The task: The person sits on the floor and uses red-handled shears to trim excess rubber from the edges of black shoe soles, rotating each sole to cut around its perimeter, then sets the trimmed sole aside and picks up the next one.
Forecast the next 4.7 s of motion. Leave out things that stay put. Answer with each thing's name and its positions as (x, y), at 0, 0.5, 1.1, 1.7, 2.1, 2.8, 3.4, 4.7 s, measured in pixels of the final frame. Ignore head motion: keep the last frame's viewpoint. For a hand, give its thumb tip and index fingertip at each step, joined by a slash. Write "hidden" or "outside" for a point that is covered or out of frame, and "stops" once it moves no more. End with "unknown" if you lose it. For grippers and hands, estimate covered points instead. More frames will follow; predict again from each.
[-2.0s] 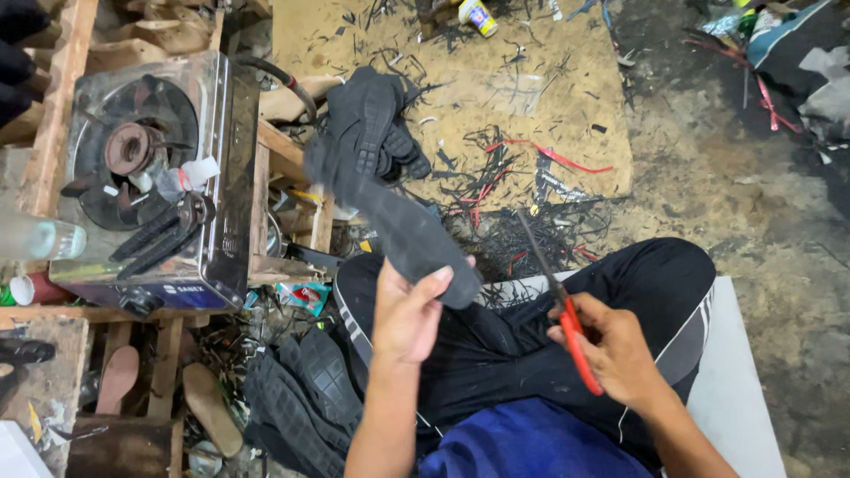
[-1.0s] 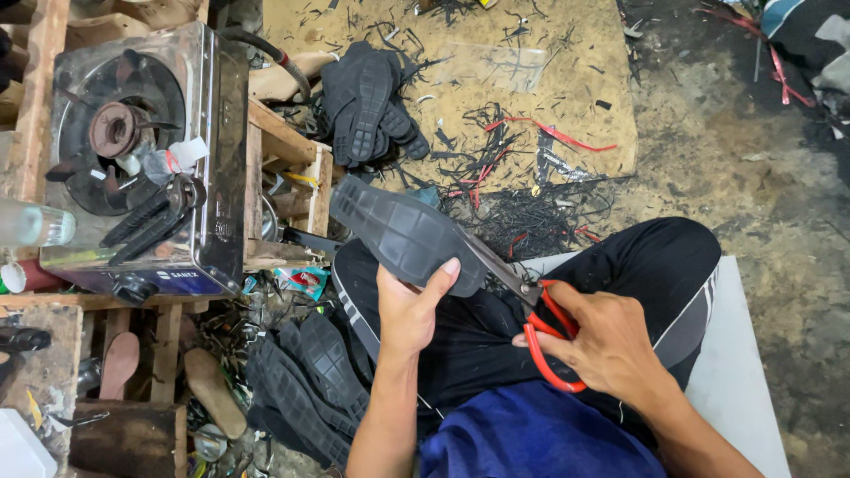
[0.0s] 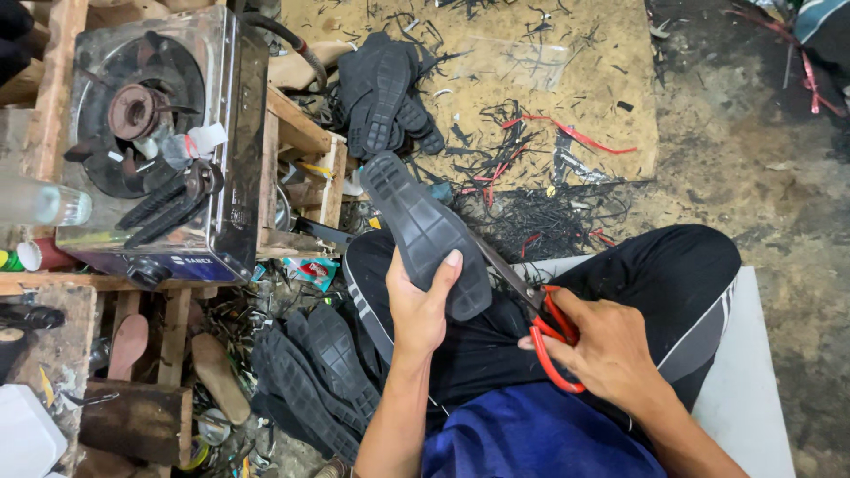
red-handled shears: (537, 303) (536, 293) (537, 287) (548, 291) (554, 304) (547, 284) (547, 278) (589, 273)
black rubber shoe sole: (425, 235) (434, 232) (437, 239) (490, 283) (488, 269) (485, 281) (476, 290) (445, 295)
left hand: (457, 255)/(443, 231) (480, 273)/(453, 225) (478, 274)/(448, 224) (469, 236)/(472, 215) (466, 236)/(465, 219) (480, 256)/(474, 227) (483, 268)/(479, 229) (462, 286)/(484, 256)
right hand: (521, 343)/(550, 294) (523, 337)/(549, 288) (528, 336)/(563, 296) (529, 320)/(544, 307) (541, 340)/(570, 309) (528, 332)/(569, 296) (537, 326)/(578, 284) (582, 320)/(615, 281)

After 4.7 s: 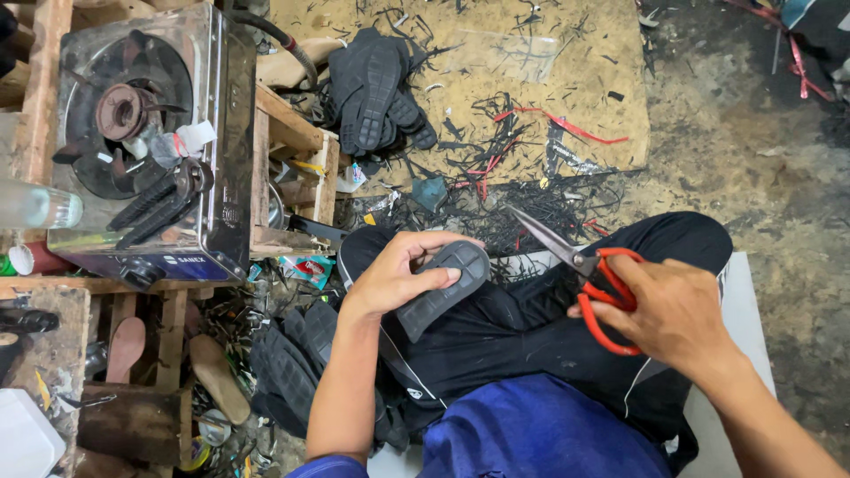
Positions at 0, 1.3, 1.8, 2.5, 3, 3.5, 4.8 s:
red-handled shears: (583, 263) (542, 264) (550, 286) (545, 281) (546, 283) (560, 279) (578, 296)
black rubber shoe sole: (440, 288) (424, 244) (418, 216) (444, 222) (444, 226) (440, 230) (435, 248)
left hand: (457, 279)/(477, 248) (473, 251)/(410, 207) (461, 256)/(419, 183) (488, 272)/(469, 226) (456, 250)/(439, 224) (447, 245)/(428, 218) (433, 248)/(412, 214)
right hand: (577, 310)/(609, 270) (524, 313)/(569, 268) (547, 330)/(580, 290) (543, 326)/(574, 289) (544, 334)/(574, 286) (559, 330)/(588, 282) (575, 343)/(599, 293)

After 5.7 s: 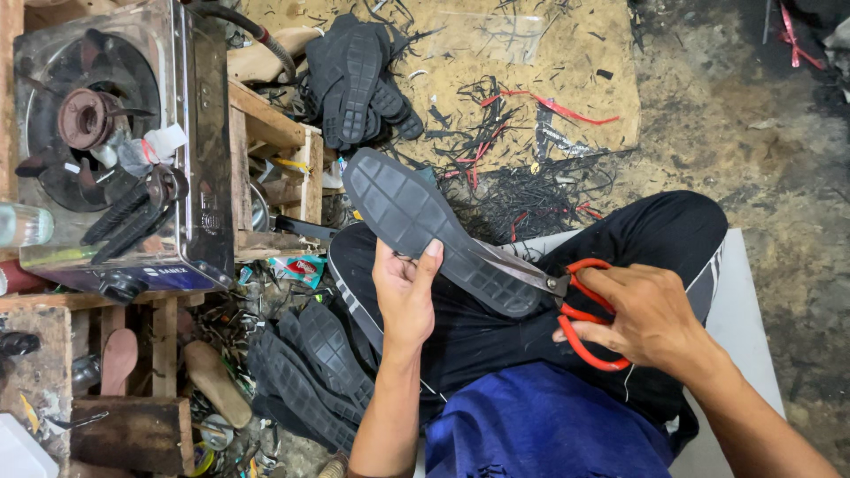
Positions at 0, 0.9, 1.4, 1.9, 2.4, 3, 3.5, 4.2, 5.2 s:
red-handled shears: (555, 284) (553, 281) (579, 268) (578, 275) (574, 280) (545, 295) (571, 275) (607, 244) (587, 194)
black rubber shoe sole: (436, 234) (433, 231) (434, 233) (434, 253) (435, 225) (442, 229) (469, 230) (486, 249) (512, 228)
left hand: (437, 246)/(418, 215) (435, 244)/(416, 216) (430, 245)/(413, 214) (420, 235)/(436, 204) (436, 233)/(406, 208) (440, 239)/(410, 213) (467, 243)/(449, 211) (484, 223)/(497, 225) (533, 204)/(537, 211)
right hand: (565, 335)/(585, 279) (565, 326)/(585, 278) (573, 311)/(598, 286) (569, 317)/(594, 296) (568, 324)/(583, 278) (546, 346)/(562, 300) (555, 313)/(566, 298) (588, 241)/(602, 238) (568, 211)/(586, 216)

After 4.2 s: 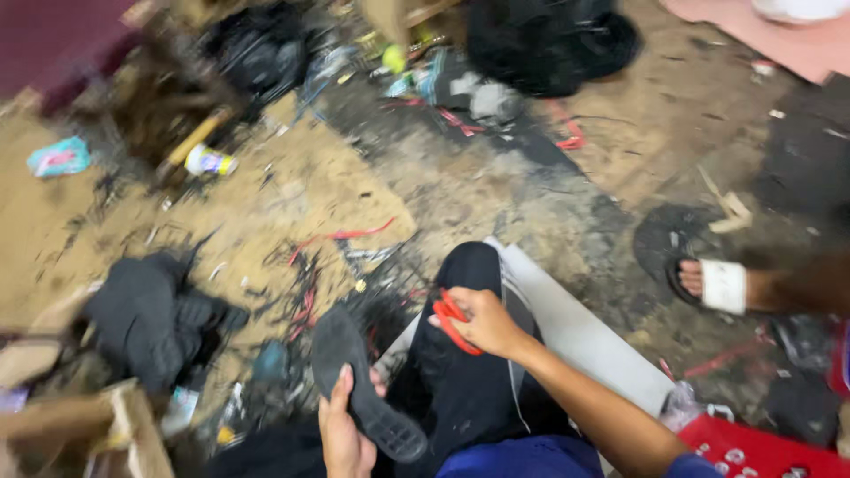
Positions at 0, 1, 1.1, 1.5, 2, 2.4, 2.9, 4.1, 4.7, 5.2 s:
red-handled shears: (449, 316) (414, 285) (413, 286) (412, 319) (429, 317) (413, 313) (422, 306) (443, 311) (422, 300) (405, 300)
black rubber shoe sole: (361, 388) (382, 348) (381, 352) (384, 365) outside outside stops
black rubber shoe sole: (149, 325) (149, 325) (149, 325) (149, 325) (149, 325) (149, 325) (149, 325) (149, 325) (208, 327) (187, 318)
left hand: (344, 368)/(359, 359) (382, 317)/(390, 320) (380, 320)/(389, 320) (375, 342)/(375, 329) outside outside outside (129, 292)/(88, 304) (165, 296)/(105, 315) (232, 305)/(188, 291)
right hand: (434, 324)/(444, 313) (409, 307)/(427, 301) (410, 306)/(424, 297) (408, 320)/(421, 307) (426, 327)/(425, 311) (426, 328)/(428, 308) (431, 325)/(432, 304) (448, 331)/(448, 294) (427, 315)/(432, 290) (407, 319)/(409, 290)

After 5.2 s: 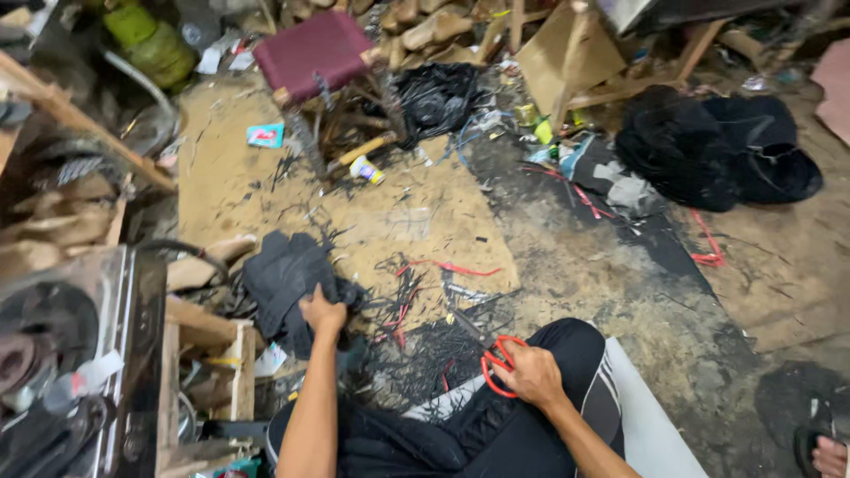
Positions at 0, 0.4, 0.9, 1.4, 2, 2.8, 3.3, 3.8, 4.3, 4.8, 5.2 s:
red-handled shears: (487, 344) (483, 344) (494, 385) (504, 404) (535, 414) (526, 422) (520, 422) (518, 424) (514, 424) (512, 423) (503, 425)
black rubber shoe sole: (311, 285) (396, 379) (459, 413) (443, 408) (406, 372) (399, 378) (407, 381) (410, 384) (417, 391) (411, 388) (424, 402)
left hand: (343, 288)/(317, 264) (391, 377)/(384, 357) (435, 416)/(450, 413) (440, 391)/(438, 375) (406, 368)/(382, 342) (401, 379)/(369, 345) (414, 386)/(381, 350) (423, 393)/(392, 348) (434, 404)/(406, 355) (405, 383)/(396, 352) (407, 383)/(383, 356)
right hand: (484, 362)/(494, 336) (484, 364)/(495, 343) (488, 423)/(486, 407) (488, 431)/(497, 411) (536, 460)/(554, 409) (529, 466)/(550, 425) (524, 466)/(545, 423) (527, 471)/(544, 427) (527, 471)/(539, 419) (526, 468)/(534, 416) (517, 470)/(530, 422)

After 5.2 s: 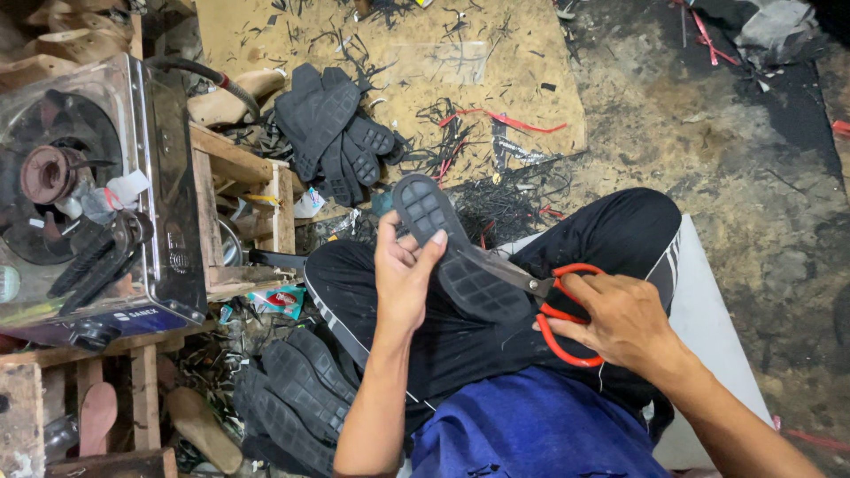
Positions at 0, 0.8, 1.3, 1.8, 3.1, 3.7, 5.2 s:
red-handled shears: (538, 285) (538, 277) (529, 270) (523, 276) (542, 270) (538, 280) (505, 272)
black rubber shoe sole: (458, 255) (467, 254) (469, 264) (473, 270) (435, 299) (430, 311) (389, 250)
left hand: (443, 235)/(420, 206) (456, 249)/(426, 223) (470, 260)/(440, 228) (456, 255)/(454, 236) (446, 277)/(454, 253) (450, 294)/(462, 274) (450, 261)/(407, 239)
right hand: (545, 326)/(567, 286) (544, 318)/(565, 276) (534, 313)/(556, 274) (521, 317)/(542, 271) (553, 312)/(570, 263) (561, 315)/(566, 267) (493, 319)/(529, 266)

